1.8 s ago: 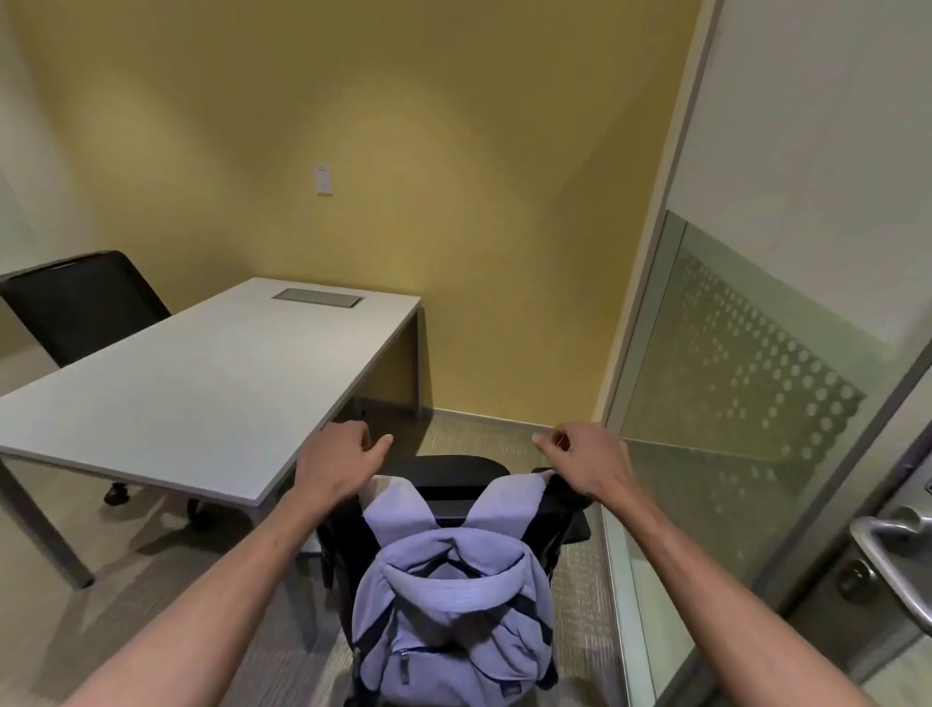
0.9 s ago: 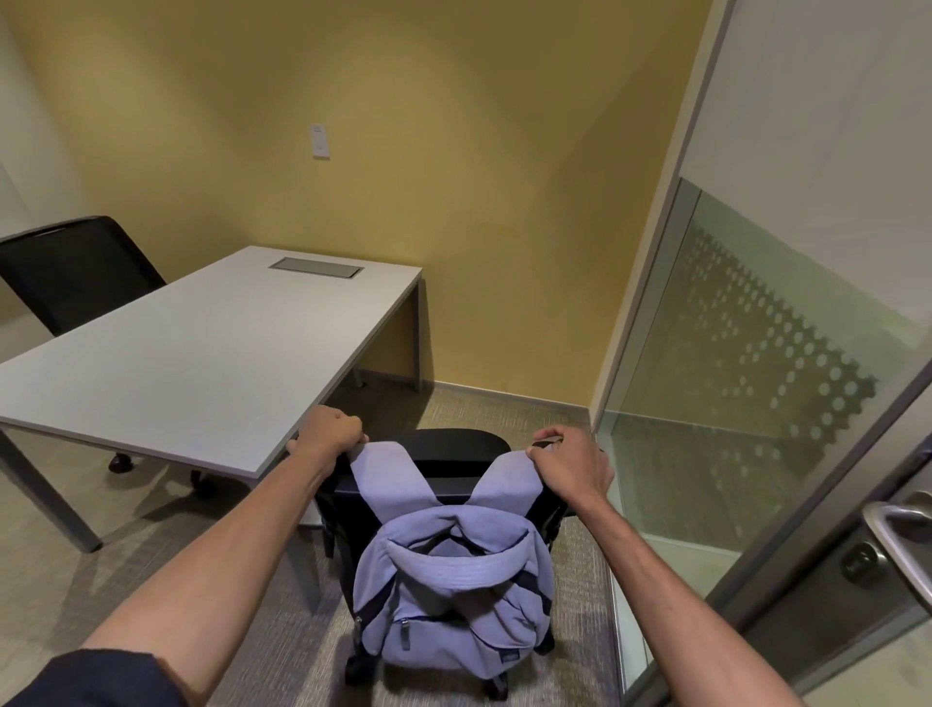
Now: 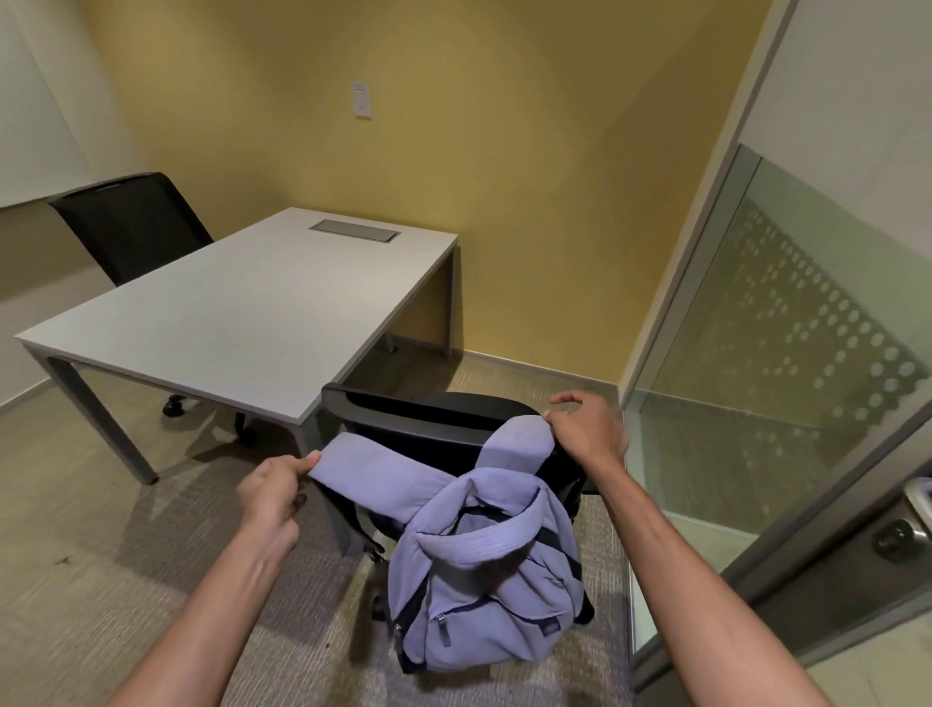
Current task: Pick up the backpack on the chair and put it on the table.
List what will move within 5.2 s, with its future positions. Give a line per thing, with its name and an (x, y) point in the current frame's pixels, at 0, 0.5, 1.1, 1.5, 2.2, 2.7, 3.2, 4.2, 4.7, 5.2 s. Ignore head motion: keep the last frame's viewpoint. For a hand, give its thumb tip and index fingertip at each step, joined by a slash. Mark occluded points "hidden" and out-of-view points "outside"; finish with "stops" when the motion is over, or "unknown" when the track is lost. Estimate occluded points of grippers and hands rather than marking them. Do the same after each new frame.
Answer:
gray backpack: (485, 568) (548, 572) (645, 483) (647, 460) (597, 321) (635, 247) (590, 220) (549, 216) (537, 197) (524, 197)
left hand: (317, 461)/(302, 462) (390, 460)/(410, 447) (575, 516)/(525, 462) (540, 382)/(546, 398) (511, 106)/(507, 120) (543, 243)/(523, 228) (510, 195)/(504, 219) (508, 214)/(502, 219) (500, 190)/(490, 201) (495, 188)/(488, 196)
right hand: (545, 411)/(550, 403) (637, 402)/(643, 381) (706, 179)/(718, 138) (758, 196)/(755, 186) (727, 303)/(711, 284) (749, 204)/(745, 210) (676, 195)/(668, 218) (591, 207)/(601, 224) (576, 181)/(573, 202) (552, 182)/(554, 206)

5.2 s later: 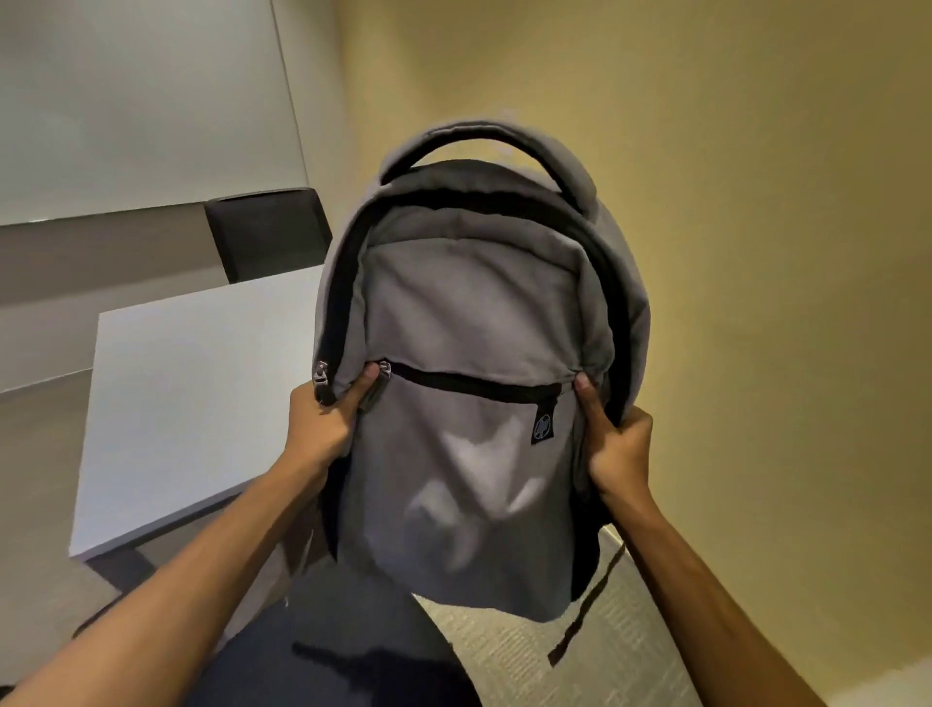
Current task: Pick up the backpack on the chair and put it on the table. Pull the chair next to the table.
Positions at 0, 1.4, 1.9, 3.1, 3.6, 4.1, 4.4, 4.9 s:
gray backpack: (473, 394) (493, 254) (519, 284) (463, 318) stops
black mesh office chair: (335, 649) (335, 649) (335, 649) (335, 649) (335, 649) (335, 649) (335, 649) outside
left hand: (372, 362)/(371, 368) (456, 203)/(455, 212) (493, 269)/(479, 253) (433, 268)/(436, 263) (330, 290)/(333, 285) (69, 444)/(76, 425) outside outside
right hand: (579, 378)/(577, 429) (540, 222)/(544, 242) (549, 253)/(555, 268) (495, 263)/(501, 262) (434, 313)/(442, 312) (312, 406)/(319, 402) (177, 521)/(191, 513) outside

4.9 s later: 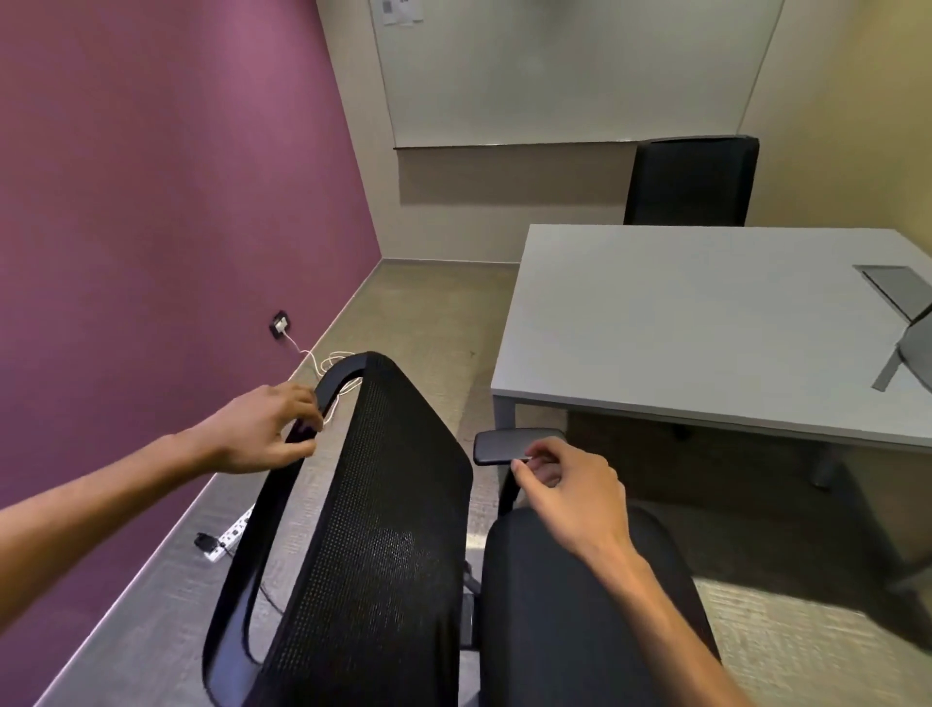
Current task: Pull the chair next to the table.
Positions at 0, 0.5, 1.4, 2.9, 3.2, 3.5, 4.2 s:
black mesh office chair: (459, 561) (467, 576) (532, 609) (724, 544) (749, 534) (757, 533) (758, 486)
left hand: (316, 444)/(316, 438) (325, 444)/(304, 450) (340, 487)/(310, 474) (779, 597)/(774, 591) (864, 567)/(861, 560) (929, 535)/(923, 523) (897, 431)/(863, 419)
right hand: (513, 460)/(523, 453) (450, 471)/(463, 465) (291, 568)/(326, 527) outside outside outside outside

